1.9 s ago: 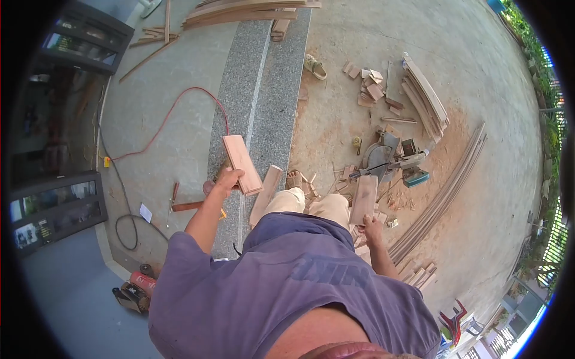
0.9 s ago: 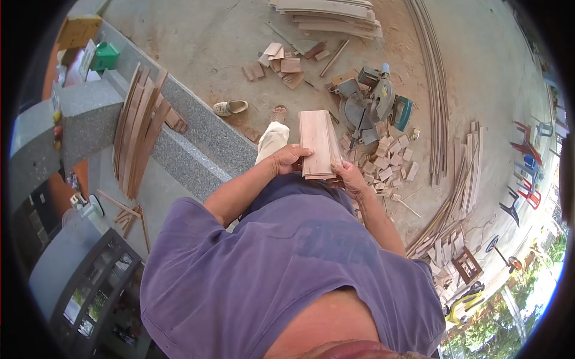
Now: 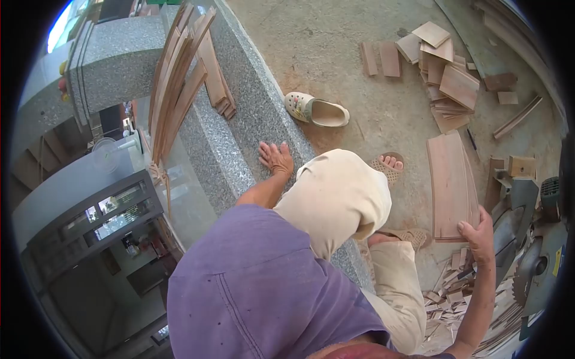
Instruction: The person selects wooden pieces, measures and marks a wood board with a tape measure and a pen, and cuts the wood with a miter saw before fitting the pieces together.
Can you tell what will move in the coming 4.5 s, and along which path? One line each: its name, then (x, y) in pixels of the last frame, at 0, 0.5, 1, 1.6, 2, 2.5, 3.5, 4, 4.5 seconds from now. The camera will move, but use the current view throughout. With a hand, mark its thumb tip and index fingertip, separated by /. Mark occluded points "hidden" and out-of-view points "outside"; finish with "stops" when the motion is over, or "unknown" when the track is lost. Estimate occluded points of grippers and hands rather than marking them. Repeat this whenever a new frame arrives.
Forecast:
short pale wooden boards: (449, 187) (453, 257) (390, 332) hidden hidden hidden hidden hidden hidden
short brownish wooden board: (464, 187) (459, 266) (389, 333) hidden hidden hidden hidden hidden hidden
long wooden board: (212, 70) (212, 70) (215, 79) (216, 81) (244, 101) (273, 113) (280, 109) outside (514, 278)
left hand: (286, 144)/(275, 145) (250, 105)/(231, 105) (300, 82)/(287, 77) (233, 79)/(231, 77) (263, 151)/(253, 148) (272, 125)/(254, 120) (259, 132)/(266, 121) (60, 87)/(63, 38) unknown
right hand: (463, 225)/(464, 207) (438, 303)/(459, 284) (393, 314)/(395, 310) (348, 306)/(343, 309) (412, 340)/(415, 345) (456, 321)/(469, 319) (439, 324)/(452, 318) outside/(427, 356) (430, 357)/(437, 346)

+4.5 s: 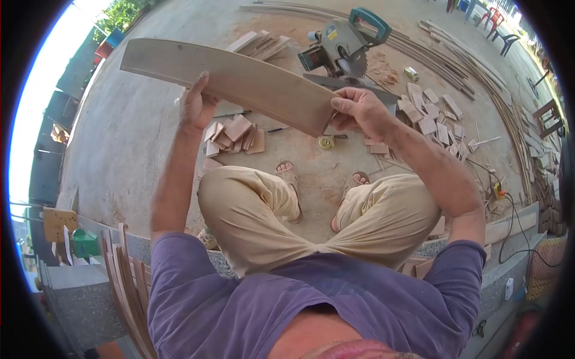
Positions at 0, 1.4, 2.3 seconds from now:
long wooden board: (232, 79) (297, 71) (303, 70)
left hand: (205, 76)/(207, 65) (295, 78)/(295, 75) (307, 72)/(304, 69)
right hand: (333, 100)/(329, 103) (360, 96)/(362, 94) (351, 85)/(357, 88)

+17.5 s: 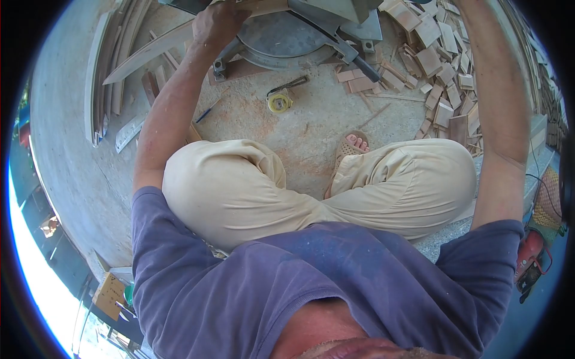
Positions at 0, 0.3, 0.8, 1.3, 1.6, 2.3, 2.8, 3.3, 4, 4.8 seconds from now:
long wooden board: hidden hidden (192, 30) (191, 31) (190, 31) (194, 45) (197, 54) (196, 58) (184, 85) (187, 89)
miter saw: hidden hidden (298, 32) (278, 37) (260, 40) (263, 30) (265, 25) (265, 25) (265, 25) (256, 29)
small wooden offcut: hidden hidden (313, 6) (313, 6) (313, 6) (313, 6) (313, 6) (278, 50) (338, 123) (338, 123)

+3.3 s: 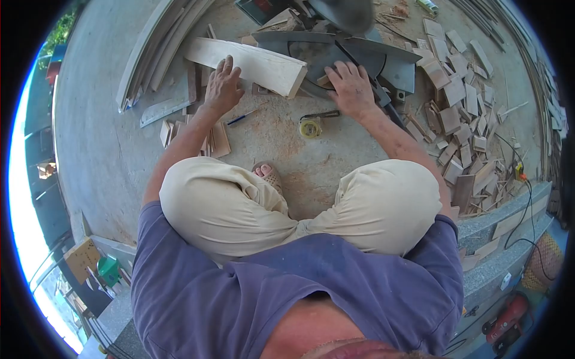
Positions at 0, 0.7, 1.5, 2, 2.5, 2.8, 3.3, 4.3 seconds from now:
long wooden board: (247, 65) (227, 86) (230, 90) stops
miter saw: (334, 52) (334, 52) (320, 58) (324, 56) (331, 58) (333, 61) (329, 65) (320, 63)
small wooden offcut: (324, 81) (358, 160) stops
left hand: (241, 89)/(238, 70) (222, 101)/(230, 90) (242, 47)/(249, 56) (244, 47)/(249, 60) (250, 56)/(257, 67) (250, 55)/(256, 66) (250, 56)/(255, 68) (230, 94)/(220, 86)
right hand: (333, 93)/(330, 72) (389, 115)/(384, 120) (380, 113)/(392, 110) (352, 117)/(353, 122) (360, 119)/(362, 125) (341, 117)/(344, 124) (334, 119)/(335, 120) (335, 119)/(337, 117)

